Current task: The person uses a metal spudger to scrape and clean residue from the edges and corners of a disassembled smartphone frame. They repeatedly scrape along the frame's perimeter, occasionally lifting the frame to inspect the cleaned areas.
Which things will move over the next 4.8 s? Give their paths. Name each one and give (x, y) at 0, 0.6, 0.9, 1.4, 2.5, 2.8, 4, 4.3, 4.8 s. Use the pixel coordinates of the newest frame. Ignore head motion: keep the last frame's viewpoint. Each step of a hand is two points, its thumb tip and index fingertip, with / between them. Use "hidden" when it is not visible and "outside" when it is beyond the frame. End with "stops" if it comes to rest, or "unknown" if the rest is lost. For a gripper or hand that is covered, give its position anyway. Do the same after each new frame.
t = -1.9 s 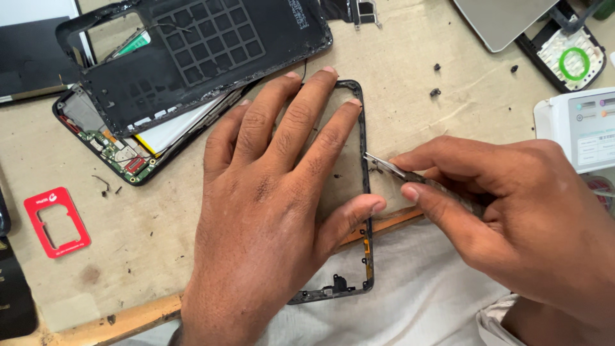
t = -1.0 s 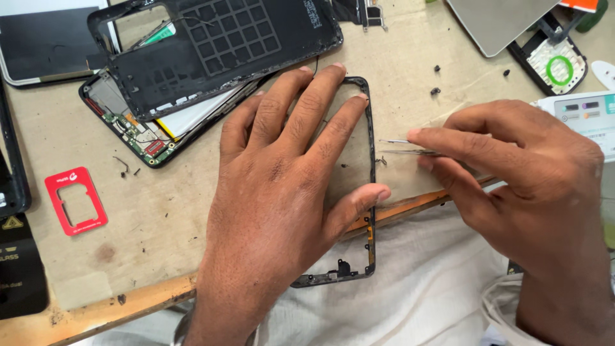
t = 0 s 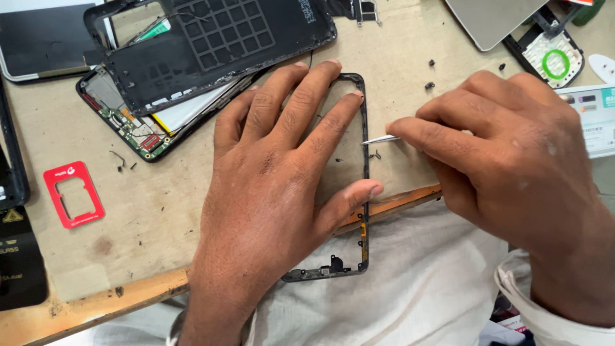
black smartphone frame: (314, 178) (331, 205) (337, 280) outside outside outside outside outside (425, 330)
metal tweezers: (418, 136) (424, 213) (396, 270) outside outside outside outside outside (422, 337)
left hand: (378, 193)/(350, 99) (365, 182)/(327, 123) (315, 295)/(291, 297) outside outside outside/(385, 341) outside outside/(384, 334) outside/(379, 307)
right hand: (425, 149)/(399, 127) (394, 223)/(404, 192) (385, 295)/(386, 258) outside outside outside outside outside (433, 333)/(432, 321)

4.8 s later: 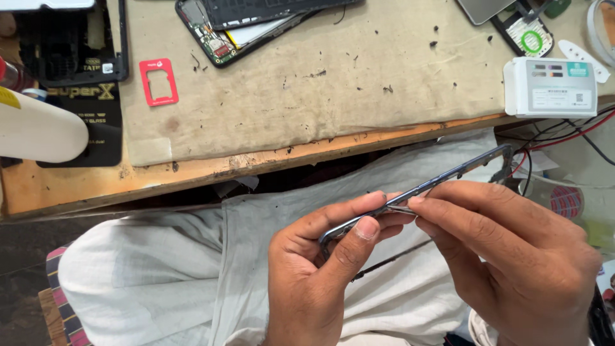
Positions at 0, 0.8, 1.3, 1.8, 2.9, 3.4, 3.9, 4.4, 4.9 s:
black smartphone frame: (418, 210) (413, 203) (399, 193) (398, 187) (404, 182) (407, 180) (405, 176) (408, 173) (411, 173)
metal tweezers: (415, 212) (410, 207) (415, 206) (405, 208) (410, 210) (413, 210) (402, 201) (400, 199) (408, 205)
left hand: (371, 224)/(382, 200) (369, 218)/(378, 192) (362, 210)/(368, 184) (364, 219)/(369, 189) (363, 208)/(366, 185) (368, 215)/(371, 189) (357, 216)/(366, 183) (358, 209)/(372, 172) (363, 211)/(375, 175)
right hand: (423, 214)/(424, 192) (412, 202)/(421, 195) (391, 205)/(404, 185) (391, 204)/(405, 191) (384, 203)/(390, 189) (384, 204)/(394, 193) (383, 200)/(388, 190) (384, 195)/(391, 187) (380, 199)/(390, 185)

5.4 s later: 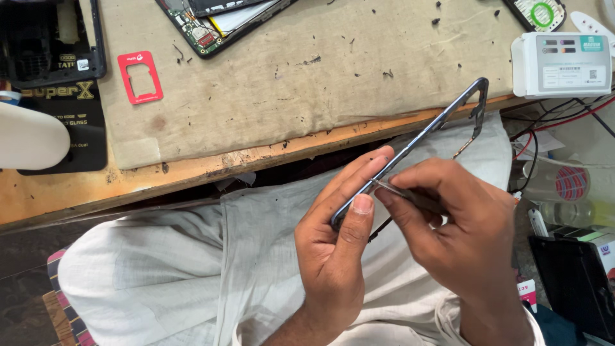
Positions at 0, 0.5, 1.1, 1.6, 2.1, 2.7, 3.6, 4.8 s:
black smartphone frame: (413, 161) (413, 161) (405, 158) (405, 162) (409, 155) (413, 140) (366, 210) (363, 197)
metal tweezers: (413, 197) (391, 196) (408, 190) (393, 198) (380, 216) (386, 223) (371, 191) (378, 154)
left hand: (365, 200)/(379, 162) (366, 201)/(380, 162) (352, 205)/(375, 160) (315, 189)/(375, 153) (305, 187)/(373, 148) (310, 202)/(366, 139) (341, 182)/(384, 168) (317, 148)/(365, 152)
right hand: (382, 189)/(398, 175) (380, 198)/(387, 184) (384, 189)/(392, 178) (369, 199)/(376, 186) (361, 217)/(363, 199) (359, 214)/(369, 197) (362, 198)/(364, 170) (364, 165)/(356, 149)

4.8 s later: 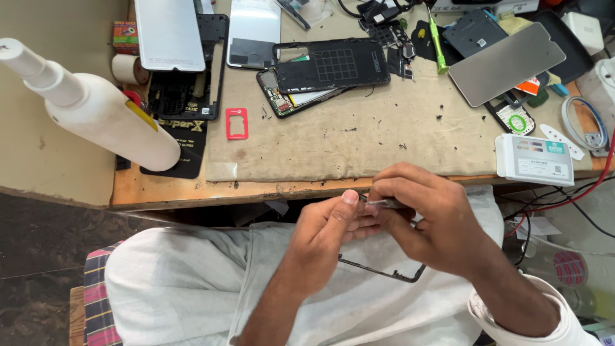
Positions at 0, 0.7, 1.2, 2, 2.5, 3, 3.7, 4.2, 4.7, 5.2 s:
black smartphone frame: (377, 237) (363, 221) (328, 138) (336, 137) stops
metal tweezers: (392, 204) (456, 202) (483, 111) (418, 234) (358, 317) (361, 306) (367, 287) (294, 233) (366, 197) (390, 216)
left hand: (347, 193)/(381, 204) (315, 150)/(341, 178) (299, 71)/(300, 89) (392, 265)/(410, 227) (350, 316)/(361, 307) (294, 287)/(299, 282) (347, 299)/(339, 311) (284, 234)/(305, 238) (363, 200)/(379, 189) (363, 188)/(366, 176)
right hand: (380, 211)/(376, 197) (427, 206)/(433, 200) (440, 119)/(457, 126) (448, 232)/(442, 189) (434, 336)/(445, 318) (526, 250)/(534, 239) (421, 290)/(433, 281) (451, 68)/(394, 97) (371, 184)/(356, 184) (387, 208)/(370, 207)

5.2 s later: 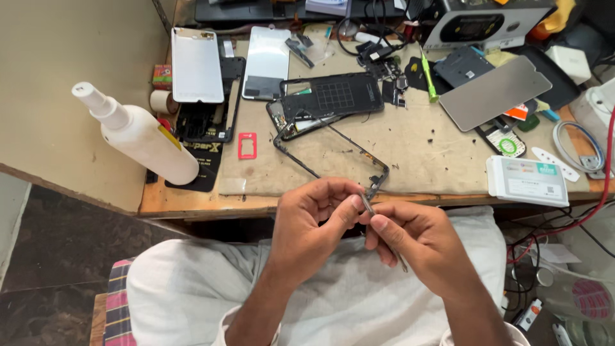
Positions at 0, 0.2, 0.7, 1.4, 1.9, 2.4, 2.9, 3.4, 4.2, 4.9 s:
black smartphone frame: (332, 157) (332, 157) (332, 157) (332, 157) (364, 149) (374, 154) (365, 152) (353, 167) stops
metal tweezers: (382, 231) (366, 226) (401, 236) (377, 216) (464, 179) (399, 226) (437, 214) (437, 195) (442, 201) (445, 202)
left hand: (354, 202)/(359, 192) (349, 215)/(349, 210) (367, 221)/(361, 217) (310, 190)/(305, 178) (352, 184)/(347, 173) (365, 190)/(359, 174) (387, 181)/(377, 151) (371, 200)/(379, 171) (389, 190)/(399, 162) (391, 190)/(400, 163)
right hand: (381, 224)/(366, 223) (370, 233)/(358, 224) (394, 236)/(391, 223) (374, 221)/(368, 197) (440, 187)/(434, 154) (381, 222)/(383, 170) (425, 203)/(422, 186) (426, 193)/(423, 179) (434, 201)/(432, 185) (435, 205)/(433, 189)

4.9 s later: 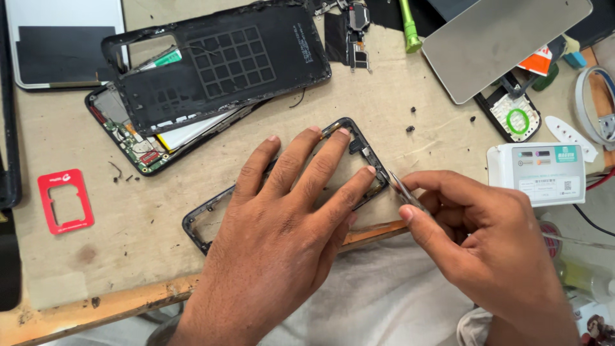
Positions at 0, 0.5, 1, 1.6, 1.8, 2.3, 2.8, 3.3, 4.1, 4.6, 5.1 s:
black smartphone frame: (286, 192) (285, 193) (285, 193) (291, 189) (300, 169) (296, 193) (291, 192) (302, 188) (301, 191) (298, 180) (306, 176)
metal tweezers: (423, 209) (412, 192) (404, 172) (411, 141) (414, 134) (378, 139) (279, 173) (254, 162) (270, 152) (324, 221) (322, 221)
left hand: (351, 219)/(362, 171) (350, 220)/(363, 173) (348, 219)/(364, 171) (363, 225)/(363, 140) (288, 229)/(249, 143) (272, 248)/(165, 146) (277, 253)/(145, 145) (280, 249)/(139, 147) (276, 248)/(140, 152) (286, 250)/(165, 153) (288, 250)/(218, 173)
right hand: (410, 214)/(407, 186) (406, 203)/(398, 176) (402, 189)/(389, 166) (392, 156)/(390, 131) (375, 156)/(388, 136) (355, 146)/(354, 121) (283, 183)/(260, 164) (267, 172)/(265, 158) (275, 154)/(276, 135) (331, 228)/(319, 206) (330, 229)/(323, 210)

